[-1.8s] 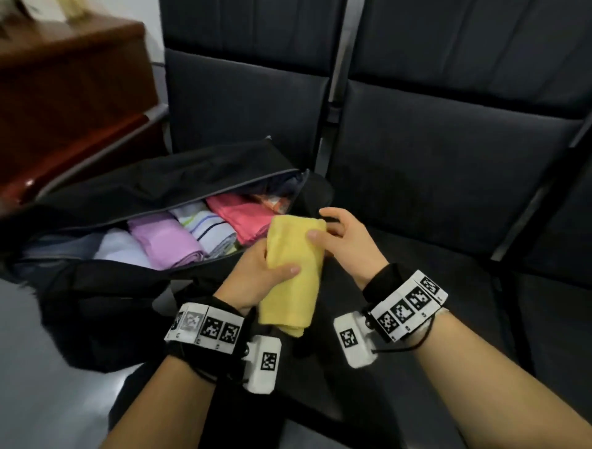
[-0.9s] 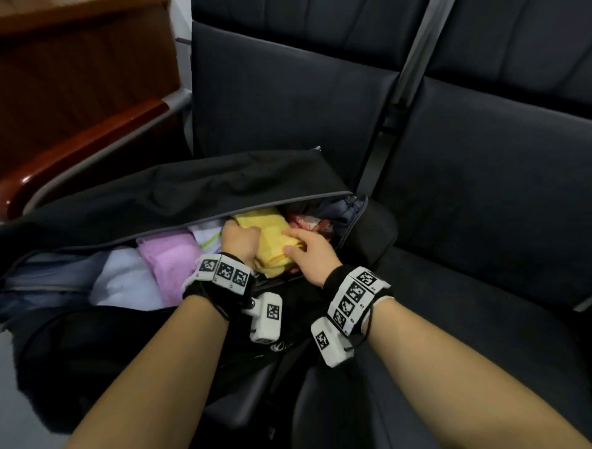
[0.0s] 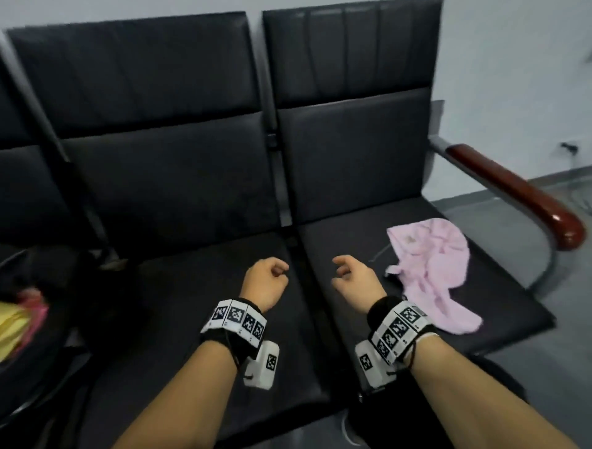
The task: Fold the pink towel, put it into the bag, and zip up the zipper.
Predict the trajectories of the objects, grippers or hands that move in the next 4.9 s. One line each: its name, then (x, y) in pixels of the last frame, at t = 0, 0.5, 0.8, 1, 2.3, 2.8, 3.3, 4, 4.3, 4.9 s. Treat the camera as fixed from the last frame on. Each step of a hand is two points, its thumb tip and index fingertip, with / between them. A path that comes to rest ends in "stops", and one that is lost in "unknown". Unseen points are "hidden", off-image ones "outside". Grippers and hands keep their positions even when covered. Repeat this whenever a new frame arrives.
light pink towel: (433, 268) (437, 260) (400, 276) (354, 307) (149, 448) outside (90, 426) (145, 434) (158, 418) (142, 392)
left hand: (278, 278)/(285, 270) (348, 302)/(356, 297) (336, 306)/(339, 275) (303, 310)/(303, 295) (146, 376)/(147, 370) (138, 366)/(135, 372) outside (185, 361)/(188, 355) (160, 348)/(158, 357) (12, 326)/(12, 332)
right hand: (329, 281)/(329, 263) (400, 306)/(388, 298) (346, 296)/(336, 291) (312, 306)/(293, 299) (167, 358)/(151, 363) (141, 378)/(127, 368) (247, 319)/(251, 328) (199, 354)/(178, 368) (218, 364)/(210, 373) (282, 303)/(282, 310)

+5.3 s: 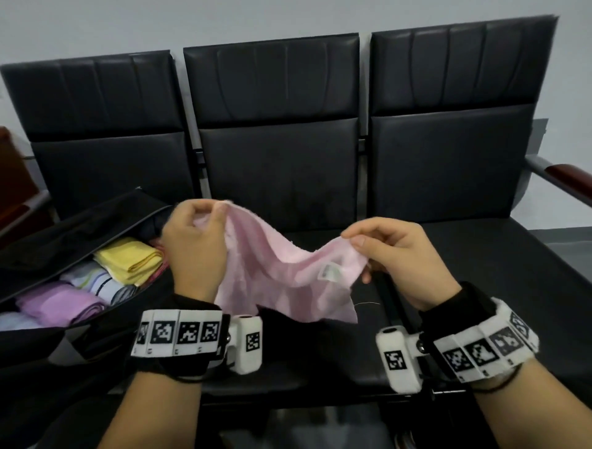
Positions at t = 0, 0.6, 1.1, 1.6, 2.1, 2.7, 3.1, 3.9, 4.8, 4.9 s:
light pink towel: (287, 276) (294, 325) (290, 331) (277, 317) (255, 300) (255, 278) (260, 276) (271, 214) (297, 342) (298, 337)
left hand: (216, 204)/(217, 207) (299, 264)/(300, 255) (302, 276)/(305, 265) (264, 253)/(271, 245) (205, 239)/(208, 229) (137, 228)/(139, 215) (124, 223)/(128, 213) (149, 180)/(150, 168) (210, 329)/(218, 324) (212, 321)/(220, 313)
right hand: (354, 241)/(345, 238) (299, 271)/(301, 272) (298, 270)/(303, 273) (321, 323)/(333, 325) (339, 312)/(337, 309) (358, 230)/(358, 229) (381, 204)/(380, 195) (392, 142)/(393, 148) (375, 297)/(376, 304) (374, 290)/(370, 294)

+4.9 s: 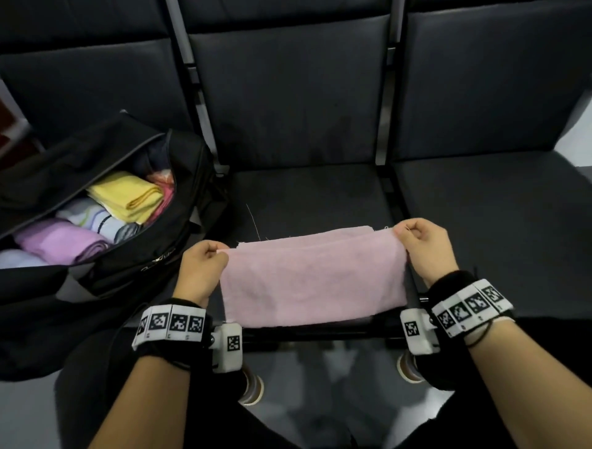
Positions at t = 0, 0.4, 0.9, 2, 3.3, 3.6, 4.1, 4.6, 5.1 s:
light pink towel: (313, 278) (311, 270) (313, 271) (289, 276) (285, 270) (286, 269) (299, 280) stops
left hand: (221, 260)/(229, 253) (234, 259)/(233, 247) (240, 280)/(247, 274) (267, 283)/(272, 260) (268, 292)/(277, 284) (261, 295)/(275, 289) (270, 285)/(268, 281) (268, 273)/(263, 283) (278, 278)/(277, 248)
right hand: (398, 230)/(394, 234) (377, 233)/(382, 230) (378, 259)/(380, 259) (313, 273)/(303, 259) (319, 296)/(302, 275) (319, 295)/(312, 289) (329, 273)/(330, 267) (323, 264)/(328, 251) (318, 266)/(328, 259)

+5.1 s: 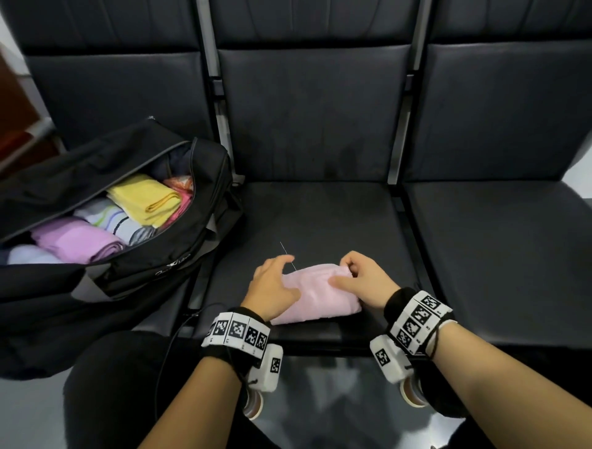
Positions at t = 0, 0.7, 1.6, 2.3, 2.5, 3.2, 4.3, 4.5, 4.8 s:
light pink towel: (316, 293) (234, 235) (25, 179) (12, 199) (23, 200) outside stops
black duffel bag: (113, 248) (113, 248) (102, 244) (86, 242) (92, 243) (93, 257) (101, 224) stops
left hand: (292, 291)/(292, 260) (258, 236)/(252, 213) (22, 191)/(41, 193) outside/(2, 185) (13, 196)/(23, 200) outside outside outside outside
right hand: (332, 281)/(343, 275) (259, 220)/(266, 179) (107, 212)/(104, 202) (88, 228)/(84, 211) (92, 238)/(86, 224) (22, 275)/(22, 275) outside outside outside

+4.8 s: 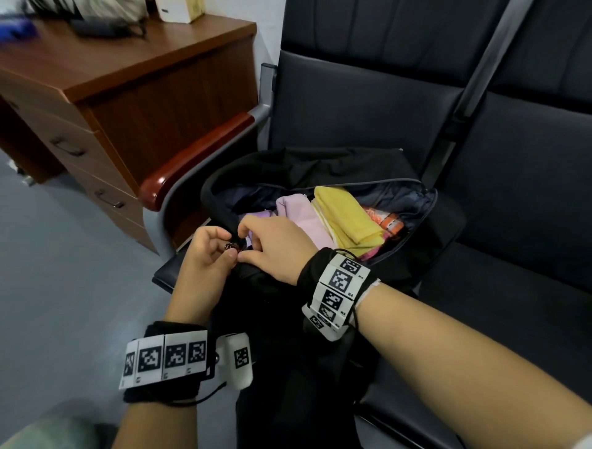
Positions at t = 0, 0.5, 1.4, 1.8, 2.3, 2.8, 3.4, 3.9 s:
black duffel bag: (314, 243) (314, 243) (305, 248) (315, 251) (320, 246) (338, 235) (344, 235) (343, 247)
left hand: (232, 250)/(231, 237) (235, 261)/(239, 244) (191, 242)/(184, 231) (308, 251)/(305, 237) (296, 231)/(294, 215) (389, 216)/(385, 218) (440, 208)/(425, 199) (428, 210)/(428, 215)
right hand: (235, 254)/(241, 235) (239, 250)/(245, 245) (338, 222)/(341, 227) (328, 227)/(335, 233) (426, 194)/(430, 200) (440, 195)/(448, 202) (470, 191)/(469, 198) (471, 202)/(464, 204)

